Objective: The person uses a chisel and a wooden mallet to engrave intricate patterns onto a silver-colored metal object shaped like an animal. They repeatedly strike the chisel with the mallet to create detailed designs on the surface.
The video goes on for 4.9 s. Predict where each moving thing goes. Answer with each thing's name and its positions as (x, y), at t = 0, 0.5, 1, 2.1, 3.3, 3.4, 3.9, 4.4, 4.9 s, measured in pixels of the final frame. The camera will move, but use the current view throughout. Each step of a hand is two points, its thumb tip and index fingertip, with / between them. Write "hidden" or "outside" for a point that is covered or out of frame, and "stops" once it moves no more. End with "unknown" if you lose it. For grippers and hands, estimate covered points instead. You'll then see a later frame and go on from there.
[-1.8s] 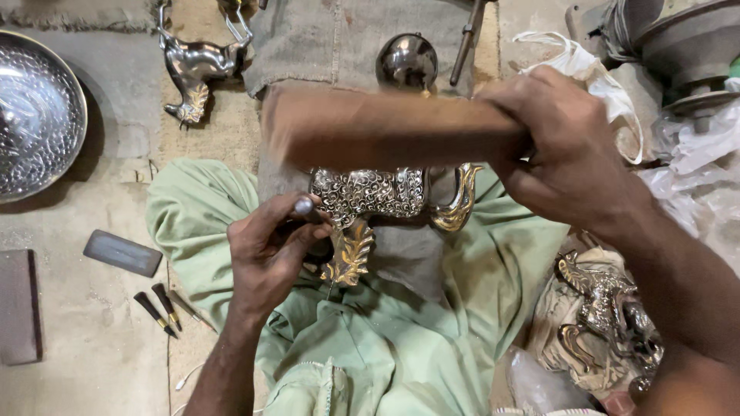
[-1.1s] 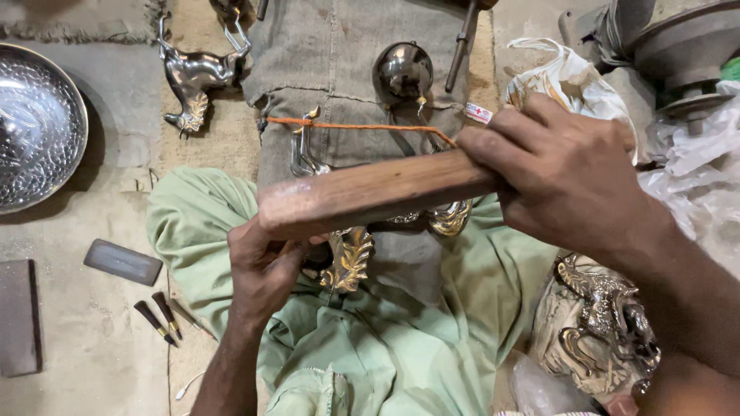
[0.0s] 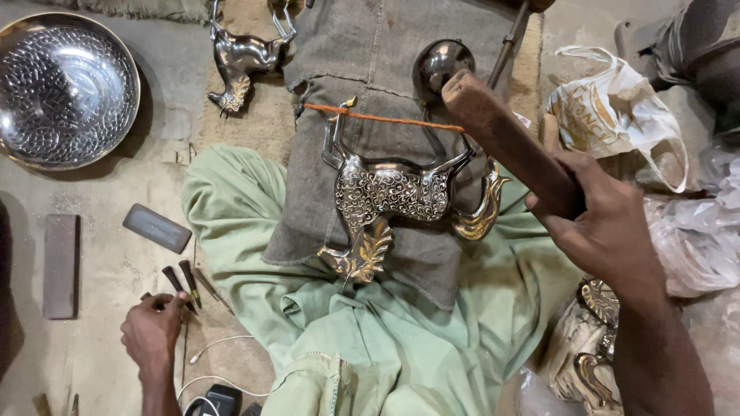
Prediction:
long wooden mallet: (515, 144) (515, 156) (508, 159) (486, 155) (420, 190) (413, 208) (390, 200) (376, 227) (369, 234)
short black metal chisel: (155, 303) (160, 294) (164, 285) (184, 287) stops
brown metal chisel with brass band: (190, 283) (190, 283) (190, 283) (264, 196) hidden hidden hidden hidden hidden
left hand: (184, 292)/(170, 297) (185, 289)/(172, 290) (179, 298)/(182, 284) (290, 216)/(275, 186) (379, 220)/(392, 208) (375, 222)/(391, 215) (377, 213)/(373, 205) (366, 231)/(375, 215) (365, 225)/(366, 210)
right hand: (531, 204)/(551, 159) (528, 215)/(549, 168) (519, 219)/(539, 177) (497, 258)/(516, 192) (543, 225)/(547, 185) (544, 205)/(543, 177) (526, 220)/(532, 178) (516, 200)/(516, 172) (519, 215)/(521, 169)

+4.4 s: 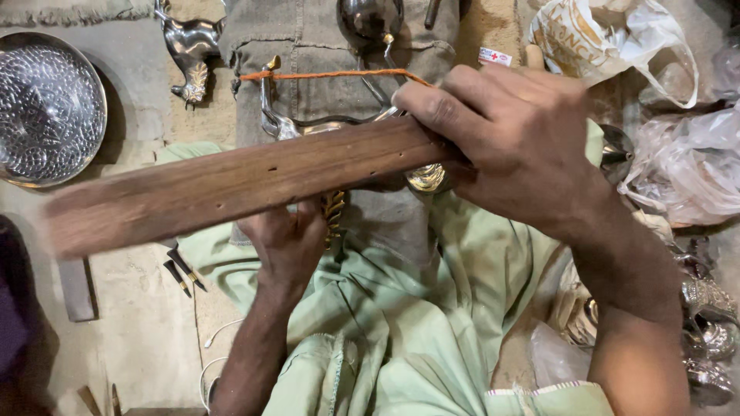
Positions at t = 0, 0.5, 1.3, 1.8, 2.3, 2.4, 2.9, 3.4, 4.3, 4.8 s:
long wooden mallet: (266, 183) (243, 189) (320, 182) (283, 175) (343, 147) (326, 159) (359, 66) (372, 54) (317, 146) (322, 121)
left hand: (304, 195)/(304, 177) (303, 190)/(297, 173) (314, 191)/(306, 174) (299, 192)/(306, 173) (297, 190)/(306, 163) (296, 189)/(307, 164) (292, 186)/(309, 149) (301, 179)/(307, 159) (304, 170)/(305, 148) (305, 163)/(299, 130)
right hand: (428, 132)/(404, 96) (423, 146)/(396, 89) (466, 130)/(449, 107) (463, 162)/(443, 108) (483, 130)/(469, 105) (470, 136)/(451, 106) (437, 137)/(437, 88) (445, 141)/(449, 97) (457, 221)/(446, 131) (451, 203)/(437, 123)

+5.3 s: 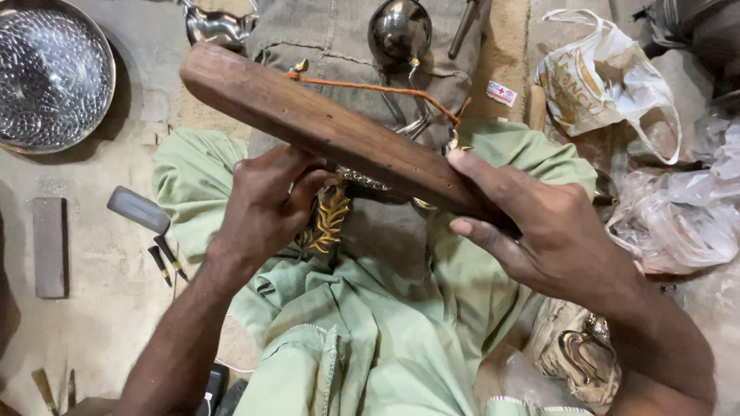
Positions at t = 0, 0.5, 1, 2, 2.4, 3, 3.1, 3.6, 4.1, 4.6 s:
long wooden mallet: (350, 139) (354, 142) (415, 94) (371, 128) (369, 144) (382, 143) (405, 116) (407, 118) (391, 105) (368, 102)
brown metal chisel with brass band: hidden hidden (329, 146) hidden hidden (329, 151) (340, 142) (317, 112) (331, 133) (331, 134)
left hand: (329, 172)/(329, 144) (326, 171)/(326, 146) (323, 166)/(325, 127) (321, 165)/(332, 126) (325, 163)/(331, 132) (330, 163)/(339, 135) (329, 163)/(345, 129) (314, 130)/(317, 89) (330, 149)/(341, 105) (330, 151)/(339, 111)
right hand: (460, 233)/(463, 157) (467, 241)/(474, 167) (476, 216)/(509, 131) (465, 237)/(484, 165) (464, 244)/(480, 177) (466, 247)/(485, 182) (480, 233)/(515, 164) (477, 236)/(504, 170) (479, 220)/(510, 151) (458, 209)/(467, 143)

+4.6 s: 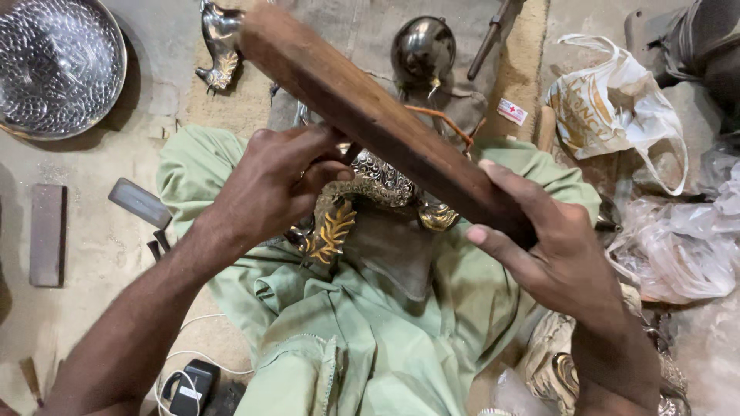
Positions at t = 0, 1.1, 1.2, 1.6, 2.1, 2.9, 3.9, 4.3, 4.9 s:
long wooden mallet: (390, 125) (474, 113) (423, 147) (470, 124) (433, 147) (472, 116) (405, 111) (419, 105) (464, 101)
brown metal chisel with brass band: (350, 155) (360, 149) (355, 152) (364, 149) (357, 152) (345, 125) (352, 134) stops
left hand: (348, 171)/(361, 133) (339, 167)/(370, 134) (337, 166)/(374, 132) (343, 167)/(376, 140) (345, 166)/(380, 134) (340, 156)/(355, 108) (344, 155)/(362, 116) (349, 156)/(370, 117) (343, 156)/(366, 113)
right hand: (471, 238)/(486, 174) (497, 237)/(543, 174) (478, 246)/(502, 188) (493, 248)/(523, 195) (483, 250)/(508, 200) (502, 246)/(546, 182) (483, 217)/(501, 149) (489, 229)/(507, 163) (512, 222)/(548, 155)

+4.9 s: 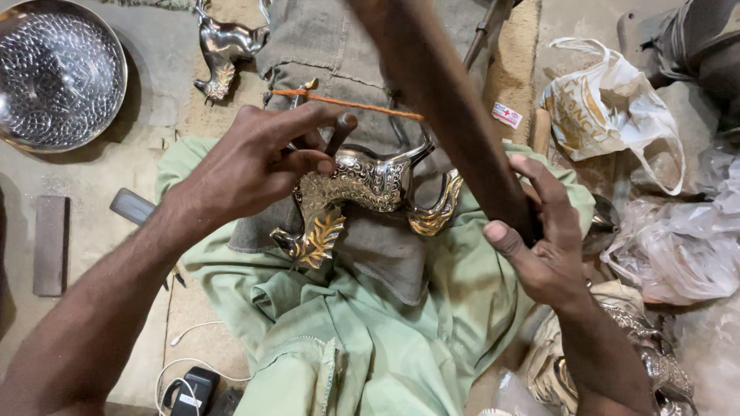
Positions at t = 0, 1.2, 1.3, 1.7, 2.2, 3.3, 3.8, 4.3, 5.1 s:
long wooden mallet: (445, 104) (411, 115) (409, 114) (393, 124) (399, 119) (405, 112) (390, 110) (387, 110) (519, 65)
brown metal chisel with brass band: (340, 135) (341, 136) (340, 133) (334, 139) (336, 135) (335, 126) (328, 129) (326, 131) (271, 158)
left hand: (329, 161)/(349, 118) (319, 160)/(347, 119) (316, 156)/(346, 115) (322, 160)/(347, 117) (323, 157)/(348, 114) (323, 152)/(339, 110) (324, 153)/(341, 106) (320, 156)/(339, 110) (284, 180)/(270, 138)
right hand: (496, 223)/(530, 156) (469, 233)/(488, 171) (474, 221)/(498, 158) (466, 230)/(478, 167) (468, 228)/(480, 163) (476, 222)/(494, 157) (460, 219)/(474, 148) (457, 219)/(470, 147) (451, 173)/(491, 122)

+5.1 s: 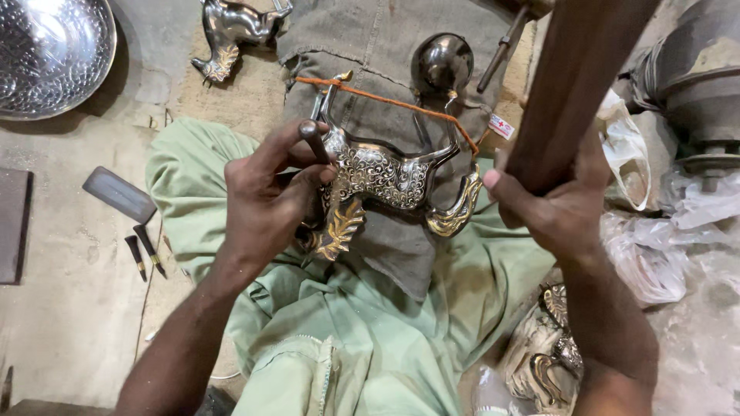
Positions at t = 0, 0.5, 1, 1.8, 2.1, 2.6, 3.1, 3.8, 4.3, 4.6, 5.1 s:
long wooden mallet: (572, 81) (354, 111) (359, 101) (392, 40) (448, 42) (355, 101) (376, 103) (385, 98) (376, 88) (370, 65) (381, 125)
brown metal chisel with brass band: (316, 147) (324, 154) (326, 147) (331, 140) (332, 141) (329, 149) (332, 150) (332, 147) (330, 141) (329, 139) hidden
left hand: (324, 170)/(320, 126) (328, 165)/(318, 126) (329, 164)/(320, 122) (324, 166)/(330, 118) (318, 169)/(328, 121) (319, 166)/(325, 136) (329, 164)/(328, 139) (325, 165)/(329, 125) (321, 158)/(326, 121) (311, 161)/(326, 135) (323, 159)/(326, 128)
right hand: (493, 175)/(535, 130) (464, 123)/(446, 82) (470, 127)/(453, 73) (453, 102)/(466, 47) (453, 109)/(479, 57) (479, 160)/(467, 105) (484, 139)/(487, 82) (489, 112)/(489, 64) (481, 125)/(484, 73) (485, 134)/(481, 90) (476, 115)/(470, 91)

